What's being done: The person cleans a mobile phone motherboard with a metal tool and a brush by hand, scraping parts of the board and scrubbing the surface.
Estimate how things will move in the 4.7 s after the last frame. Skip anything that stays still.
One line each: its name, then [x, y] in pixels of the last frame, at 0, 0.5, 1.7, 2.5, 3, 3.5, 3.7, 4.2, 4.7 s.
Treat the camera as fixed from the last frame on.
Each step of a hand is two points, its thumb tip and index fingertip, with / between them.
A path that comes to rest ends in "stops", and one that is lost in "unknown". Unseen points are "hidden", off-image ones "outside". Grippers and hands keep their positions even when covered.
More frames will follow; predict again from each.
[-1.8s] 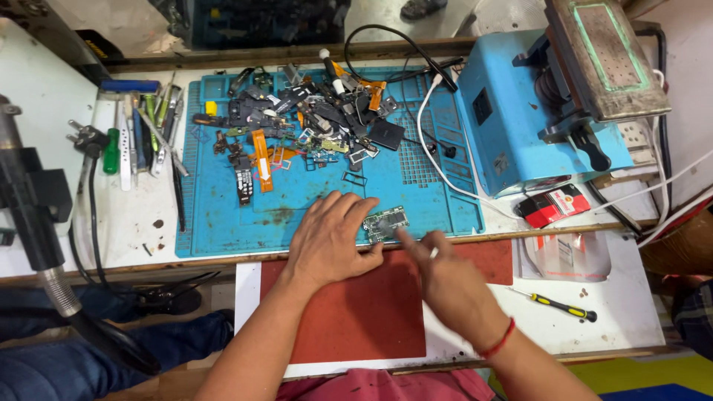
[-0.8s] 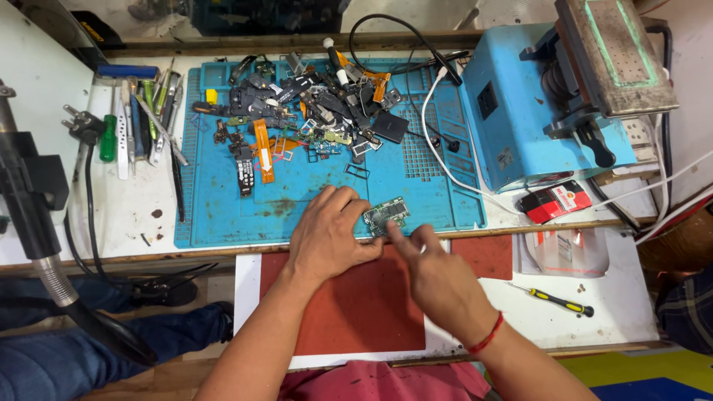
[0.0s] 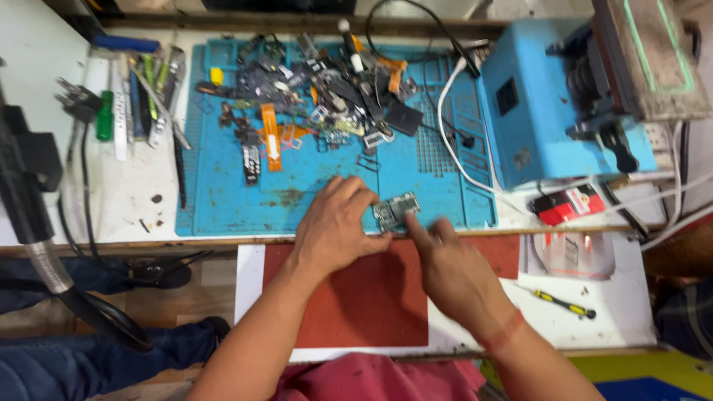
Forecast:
small cleaning brush: [402, 212] [393, 220] [414, 201] [398, 213] [396, 222] [389, 218] [404, 211] [399, 224] [394, 218]
right hand: [433, 253]/[412, 215] [424, 265]/[404, 224] [447, 240]/[427, 203] [424, 249]/[404, 210] [425, 265]/[405, 226] [419, 258]/[397, 222] [422, 242]/[410, 208] [440, 263]/[411, 222] [424, 256]/[404, 216]

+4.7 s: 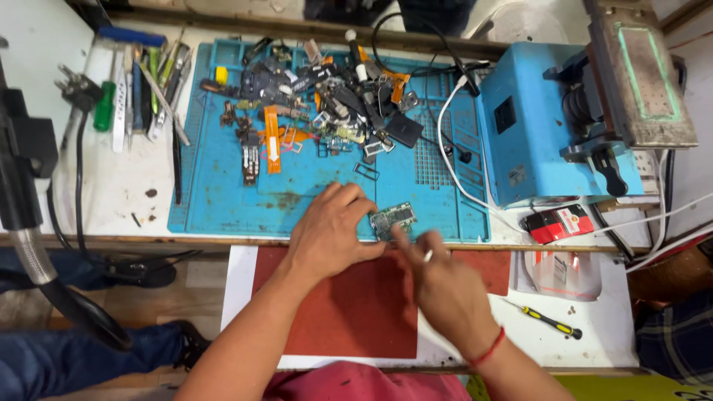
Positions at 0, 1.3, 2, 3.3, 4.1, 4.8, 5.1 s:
small cleaning brush: [388, 228] [388, 226] [401, 221] [411, 221] [417, 211] [397, 214] [398, 210]
right hand: [416, 268]/[398, 227] [424, 252]/[397, 230] [424, 260]/[410, 226] [444, 259]/[424, 221] [448, 256]/[430, 218] [426, 260]/[411, 219] [426, 256]/[411, 216]

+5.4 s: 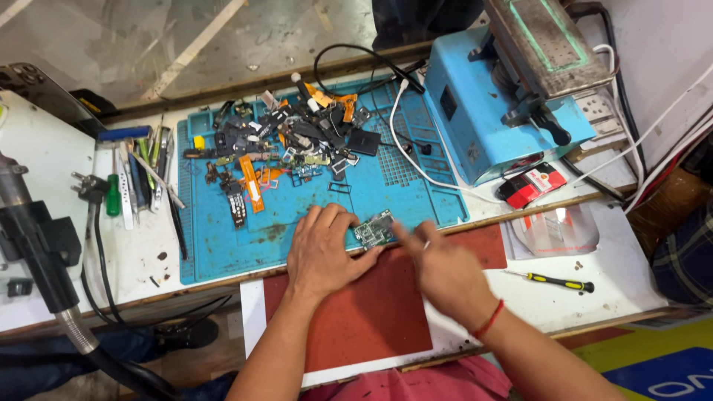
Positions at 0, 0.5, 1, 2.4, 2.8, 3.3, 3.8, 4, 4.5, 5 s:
small green phone motherboard: [375, 229] [373, 225] [386, 215] [374, 230] [373, 229] [370, 231] [359, 241] stops
small cleaning brush: [384, 225] [385, 221] [385, 224] [376, 233] [379, 224] [388, 219] [379, 230] [359, 235] [375, 227] [361, 222]
left hand: [377, 251]/[355, 227] [377, 244]/[353, 221] [382, 237]/[364, 211] [370, 249]/[354, 235] [373, 249]/[348, 219] [371, 251]/[349, 225] [347, 265]/[338, 230] [355, 265]/[345, 229] [350, 266]/[339, 234] [356, 260]/[341, 226]
right hand: [424, 257]/[398, 226] [422, 263]/[399, 223] [423, 260]/[397, 223] [408, 261]/[386, 226] [412, 261]/[384, 230] [431, 254]/[398, 224] [424, 234]/[377, 226] [423, 245]/[370, 229] [427, 240]/[371, 226] [390, 258]/[371, 225]

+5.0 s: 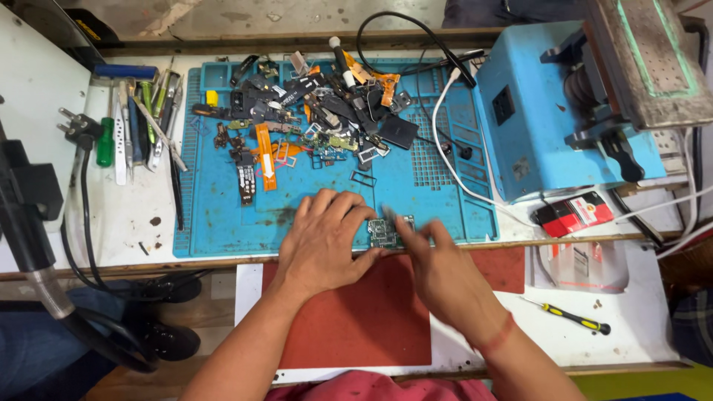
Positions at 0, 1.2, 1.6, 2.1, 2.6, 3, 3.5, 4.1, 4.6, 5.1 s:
small cleaning brush: [390, 214] [391, 236] [415, 239] [410, 238] [390, 240] [401, 220] [399, 223] [391, 238] [381, 236] [387, 234]
right hand: [414, 258]/[400, 219] [429, 260]/[408, 228] [436, 276]/[415, 239] [440, 278]/[422, 238] [431, 281]/[407, 237] [430, 269]/[408, 228] [420, 265]/[402, 227] [425, 274]/[401, 230] [421, 274]/[396, 234] [419, 271]/[397, 234]

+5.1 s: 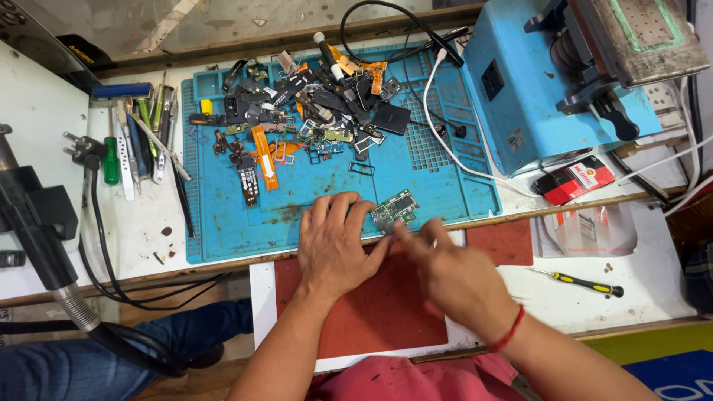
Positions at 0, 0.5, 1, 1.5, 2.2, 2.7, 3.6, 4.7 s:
small cleaning brush: [389, 224] [394, 215] [407, 204] [396, 188] [392, 220] [404, 203] [408, 216] [405, 204]
right hand: [424, 257]/[399, 223] [434, 258]/[403, 217] [437, 241]/[412, 206] [430, 239]/[410, 204] [437, 247]/[410, 213] [438, 230]/[415, 201] [464, 230]/[415, 209] [455, 232]/[407, 197]

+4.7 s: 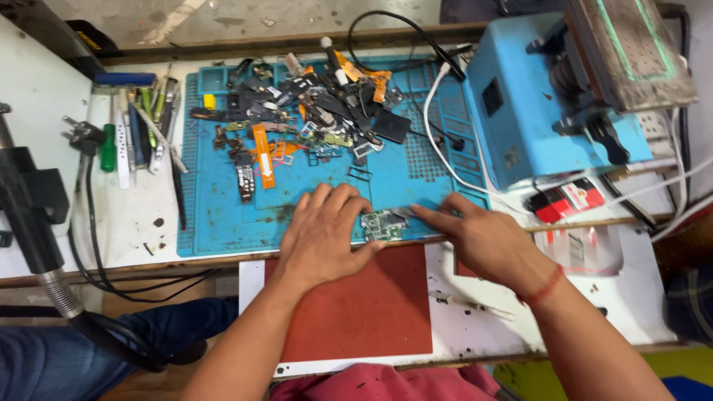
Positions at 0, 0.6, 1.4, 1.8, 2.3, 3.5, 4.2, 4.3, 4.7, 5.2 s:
small green phone motherboard: [384, 225] [389, 221] [391, 210] [391, 215] [393, 216] [390, 215] [391, 215] [395, 211] stops
small cleaning brush: [404, 212] [406, 204] [393, 215] [401, 205] [394, 215] [395, 232] [401, 209] [388, 225] [401, 209] [401, 212]
left hand: [376, 247]/[364, 211] [380, 245]/[368, 210] [380, 253]/[374, 222] [382, 245]/[373, 227] [386, 240]/[371, 210] [385, 239]/[368, 205] [384, 239]/[369, 209] [385, 233]/[371, 204] stops
right hand: [453, 243]/[407, 204] [445, 212]/[405, 192] [431, 258]/[405, 218] [428, 245]/[406, 208] [426, 246]/[402, 210] [418, 264]/[401, 228] [433, 258]/[409, 219] [432, 254]/[404, 213] [437, 256]/[408, 212] [436, 249]/[411, 211]

